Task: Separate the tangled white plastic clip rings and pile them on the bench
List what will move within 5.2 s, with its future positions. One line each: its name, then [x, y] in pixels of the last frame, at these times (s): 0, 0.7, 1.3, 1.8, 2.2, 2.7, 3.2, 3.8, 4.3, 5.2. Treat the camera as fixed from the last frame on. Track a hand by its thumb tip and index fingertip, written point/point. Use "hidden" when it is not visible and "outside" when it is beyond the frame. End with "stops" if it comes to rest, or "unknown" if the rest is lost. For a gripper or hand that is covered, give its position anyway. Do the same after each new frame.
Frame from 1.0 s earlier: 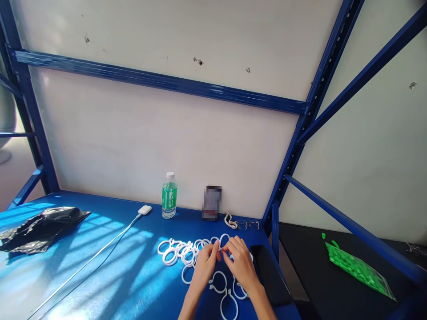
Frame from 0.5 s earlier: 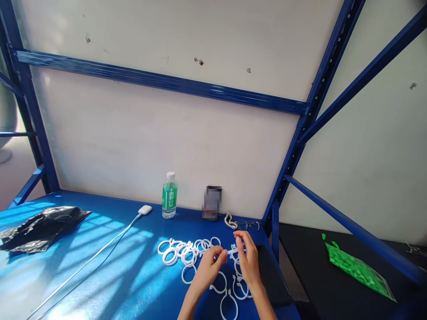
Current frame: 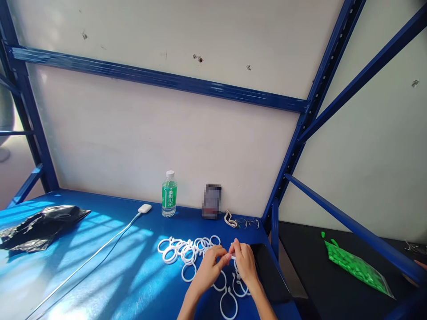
white plastic clip ring: [232, 253] [232, 254] [208, 246] [208, 248] hidden hidden hidden hidden hidden hidden
white plastic clip ring: [220, 281] [220, 281] [220, 281] [216, 277] [224, 249] [229, 246] [226, 247] [224, 246] [204, 247] hidden
white plastic clip ring: hidden hidden hidden hidden hidden hidden hidden hidden [235, 251] [221, 246]
left hand: [232, 252]/[230, 268] [233, 252]/[229, 270] [210, 238]/[211, 252] [205, 241]/[204, 248] [217, 237]/[214, 258] [221, 238]/[218, 256] [224, 242]/[223, 257] [223, 241]/[222, 255] [206, 242]/[208, 247] [215, 237]/[215, 250]
right hand: [234, 235]/[229, 258] [233, 235]/[228, 261] [229, 241]/[225, 242] [223, 265]/[219, 269] [230, 242]/[226, 245] [229, 240]/[227, 237] [227, 239]/[226, 248] [226, 239]/[224, 243] [236, 247]/[235, 250] [226, 243]/[223, 247]

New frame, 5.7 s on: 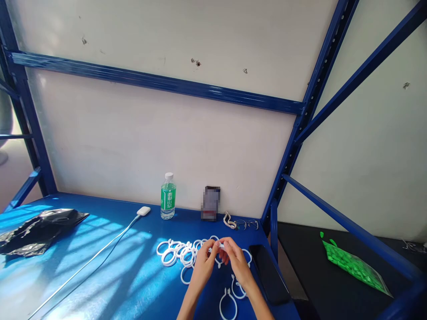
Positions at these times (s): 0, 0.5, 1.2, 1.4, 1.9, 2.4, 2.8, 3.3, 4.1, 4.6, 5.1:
white plastic clip ring: [222, 245] [224, 248] [222, 248] [219, 246] [201, 249] hidden hidden hidden hidden hidden hidden
white plastic clip ring: hidden hidden hidden hidden [235, 257] [233, 245] [222, 241] [228, 249] [229, 252] [225, 246] [207, 249]
left hand: [220, 240]/[220, 253] [221, 242]/[222, 257] [223, 242]/[221, 256] [218, 241]/[217, 253] [202, 245]/[203, 249] [207, 243]/[208, 248] [218, 239]/[219, 255] [227, 249]/[224, 259] [225, 248]/[223, 260] [220, 245]/[220, 254] [205, 246]/[207, 250]
right hand: [225, 240]/[218, 245] [227, 242]/[225, 243] [224, 242]/[224, 245] [229, 240]/[225, 240] [237, 257]/[235, 260] [235, 245]/[232, 250] [224, 247]/[221, 252] [231, 239]/[228, 236] [229, 243]/[227, 257] [236, 236]/[230, 241] [247, 251]/[246, 255]

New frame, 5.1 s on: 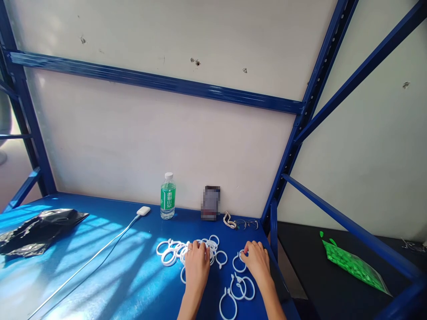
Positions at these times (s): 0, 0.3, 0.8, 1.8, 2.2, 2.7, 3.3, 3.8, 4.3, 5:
white plastic clip ring: [240, 262] [238, 261] [224, 261] [226, 252] [227, 252] [226, 250] [210, 247] hidden hidden hidden
white plastic clip ring: hidden hidden hidden [247, 256] [247, 256] [247, 256] [243, 255] [226, 247] [225, 242] [230, 250]
left hand: [205, 246]/[207, 250] [205, 247]/[206, 250] [218, 242]/[219, 250] [223, 244]/[221, 255] [224, 245]/[220, 256] [222, 243]/[217, 255] [206, 246]/[208, 249] [215, 244]/[217, 249] [224, 246]/[225, 254] [226, 248]/[226, 258]
right hand: [246, 250]/[245, 255] [247, 253]/[244, 258] [224, 252]/[223, 256] [228, 240]/[225, 254] [229, 240]/[224, 256] [231, 238]/[223, 249] [243, 258]/[236, 252] [229, 242]/[226, 236] [229, 240]/[227, 233] [228, 240]/[229, 254]

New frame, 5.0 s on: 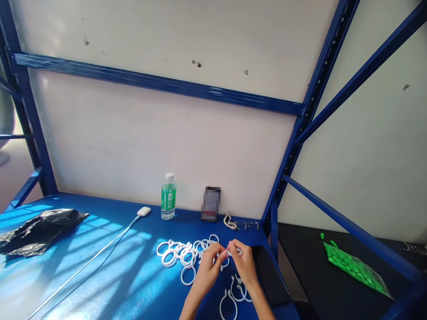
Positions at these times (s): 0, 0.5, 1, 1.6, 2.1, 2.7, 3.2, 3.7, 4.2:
white plastic clip ring: [230, 252] [227, 254] [224, 248] [209, 250] hidden hidden hidden hidden hidden
white plastic clip ring: [238, 291] [238, 291] [238, 291] [235, 279] [225, 259] [226, 253] [229, 255] [229, 256] [214, 247]
left hand: [227, 249]/[227, 260] [225, 248]/[223, 261] [219, 246]/[220, 254] [205, 247]/[207, 248] [223, 249]/[221, 257] [223, 245]/[221, 256] [227, 248]/[225, 261] [228, 251]/[225, 264] [212, 244]/[213, 252]
right hand: [229, 241]/[230, 256] [227, 243]/[226, 258] [229, 242]/[227, 250] [239, 272]/[239, 274] [228, 257]/[227, 260] [226, 244]/[222, 249] unknown

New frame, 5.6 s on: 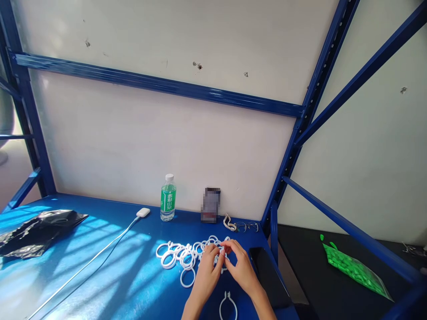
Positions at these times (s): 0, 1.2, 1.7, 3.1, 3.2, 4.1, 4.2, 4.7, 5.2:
white plastic clip ring: [225, 248] [228, 255] [228, 258] hidden hidden hidden hidden hidden hidden
white plastic clip ring: [228, 308] [228, 308] [228, 308] [228, 297] [225, 282] [223, 256] [223, 256] [226, 255] [228, 257]
left hand: [224, 250]/[227, 256] [228, 252]/[228, 268] [227, 252]/[227, 272] [213, 249]/[213, 259] [218, 250]/[217, 262] [220, 245]/[216, 259] [220, 245]/[217, 259] [224, 248]/[223, 262] [226, 251]/[222, 264]
right hand: [226, 255]/[219, 246] [234, 245]/[229, 256] [234, 248]/[228, 262] [232, 285]/[226, 283] [229, 275]/[223, 273] [221, 268]/[217, 243] [222, 267]/[217, 242] [229, 252]/[223, 243] [228, 247]/[227, 245]

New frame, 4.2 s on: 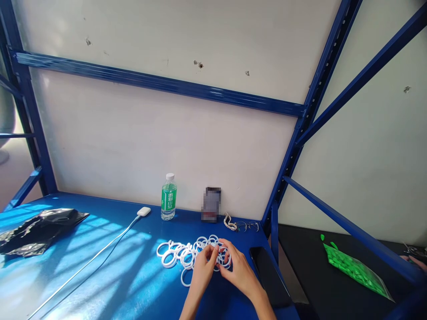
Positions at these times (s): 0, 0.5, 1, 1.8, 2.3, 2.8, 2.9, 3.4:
white plastic clip ring: [223, 255] [227, 254] [228, 256] [213, 250] hidden hidden hidden hidden
pile of white plastic rings: [189, 254] [189, 254] [189, 254] [189, 254] [189, 255] [180, 259] stops
left hand: [220, 244]/[217, 258] [225, 248]/[223, 261] [227, 250]/[222, 263] [213, 243]/[213, 254] [210, 244]/[213, 250] [208, 244]/[212, 246] [208, 244]/[212, 244] [220, 231]/[224, 231]
right hand: [222, 266]/[217, 241] [229, 252]/[224, 243] [229, 246]/[227, 245] [228, 243]/[230, 240] [219, 247]/[219, 237] [202, 251]/[201, 239] [205, 249]/[204, 238] [221, 236]/[216, 238]

